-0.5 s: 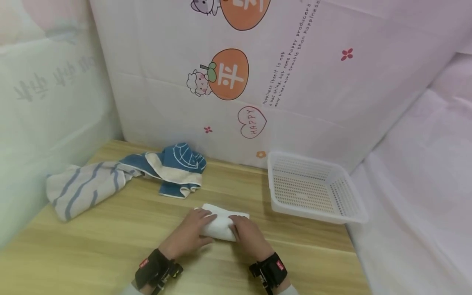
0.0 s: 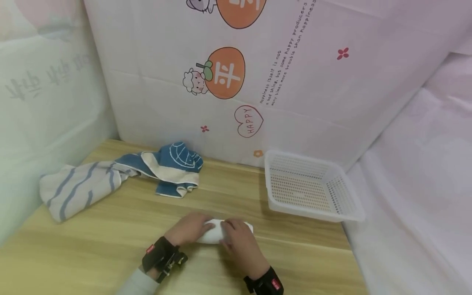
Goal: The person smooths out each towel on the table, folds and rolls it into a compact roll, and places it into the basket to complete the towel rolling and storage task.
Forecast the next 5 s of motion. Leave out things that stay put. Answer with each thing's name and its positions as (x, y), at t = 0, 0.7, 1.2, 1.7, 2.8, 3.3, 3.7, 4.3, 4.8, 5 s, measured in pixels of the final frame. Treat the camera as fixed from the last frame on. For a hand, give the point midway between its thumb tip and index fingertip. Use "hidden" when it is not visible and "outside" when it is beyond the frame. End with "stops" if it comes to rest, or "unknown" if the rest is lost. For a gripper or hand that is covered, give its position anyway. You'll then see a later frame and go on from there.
white towel: (216, 231) (215, 224) (222, 217) (278, 193) (285, 173) (278, 176) (276, 173) (276, 182) stops
left hand: (218, 223) (215, 225) (227, 216) (265, 184) (283, 206) (283, 205) (282, 201) (227, 195) (191, 202) (185, 200)
right hand: (227, 231) (221, 225) (234, 224) (285, 201) (292, 176) (282, 185) (282, 181) (245, 163) (183, 178) (180, 183)

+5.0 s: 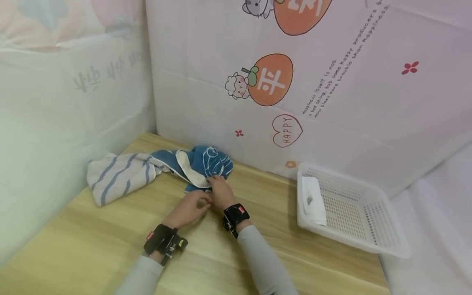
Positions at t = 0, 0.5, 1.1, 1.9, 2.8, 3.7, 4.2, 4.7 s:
blue and cream Doraemon towel: (201, 166) (206, 182) (222, 201) (246, 230) (237, 223) (243, 229) (239, 232) (226, 220)
left hand: (215, 204) (212, 204) (226, 209) (234, 209) (199, 204) (198, 233) (218, 245) (182, 189)
right hand: (210, 185) (219, 209) (238, 222) (288, 222) (302, 208) (318, 215) (310, 205) (311, 192)

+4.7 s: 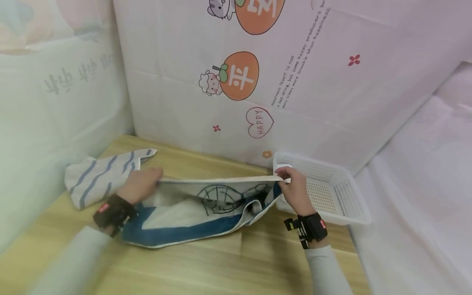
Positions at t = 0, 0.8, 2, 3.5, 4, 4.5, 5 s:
blue and cream Doraemon towel: (206, 207) (212, 167) (199, 225) (198, 225) (198, 225) (201, 214) (201, 212)
left hand: (163, 182) (125, 154) (162, 169) (152, 164) (143, 161) (133, 146) (134, 141)
right hand: (282, 175) (299, 165) (276, 215) (279, 229) (275, 223) (302, 184) (302, 177)

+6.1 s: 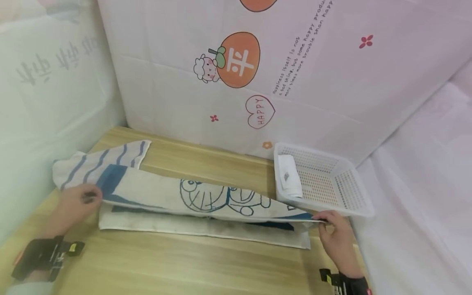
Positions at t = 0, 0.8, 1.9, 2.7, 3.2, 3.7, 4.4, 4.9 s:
blue and cream Doraemon towel: (206, 205) (205, 207) (206, 211) (205, 210) (204, 213) (205, 211) (200, 211) (181, 204)
left hand: (107, 198) (99, 201) (106, 217) (98, 216) (88, 223) (115, 193) (95, 196) (93, 156)
right hand: (322, 221) (307, 229) (312, 232) (312, 241) (316, 235) (294, 220) (286, 221) (266, 217)

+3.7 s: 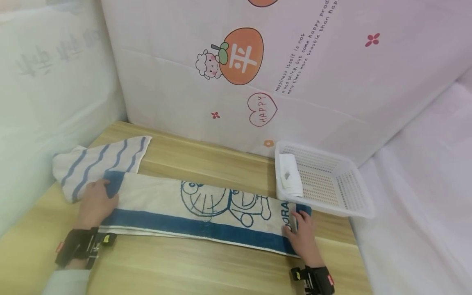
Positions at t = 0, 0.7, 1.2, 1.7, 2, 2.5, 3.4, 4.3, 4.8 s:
blue and cream Doraemon towel: (205, 209) (199, 208) (181, 201) (175, 198) (187, 204) (213, 209) (213, 210) (222, 209) (222, 209)
left hand: (115, 188) (95, 192) (93, 152) (122, 130) (164, 135) (232, 177) (227, 188) (197, 195) (196, 223)
right hand: (293, 219) (285, 220) (265, 215) (251, 213) (242, 203) (237, 176) (231, 198) (269, 211) (275, 210)

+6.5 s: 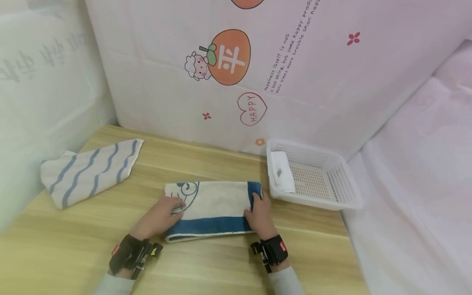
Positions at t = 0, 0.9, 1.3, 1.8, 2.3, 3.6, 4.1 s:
blue and cream Doraemon towel: (214, 210) (224, 210) (226, 203) (228, 195) (229, 195) (231, 195) (231, 203)
left hand: (188, 210) (211, 229) (219, 236) (221, 240) (223, 229) (223, 224) (224, 219)
right hand: (254, 202) (234, 204) (226, 228) (235, 223) (237, 237) (235, 222) (234, 220)

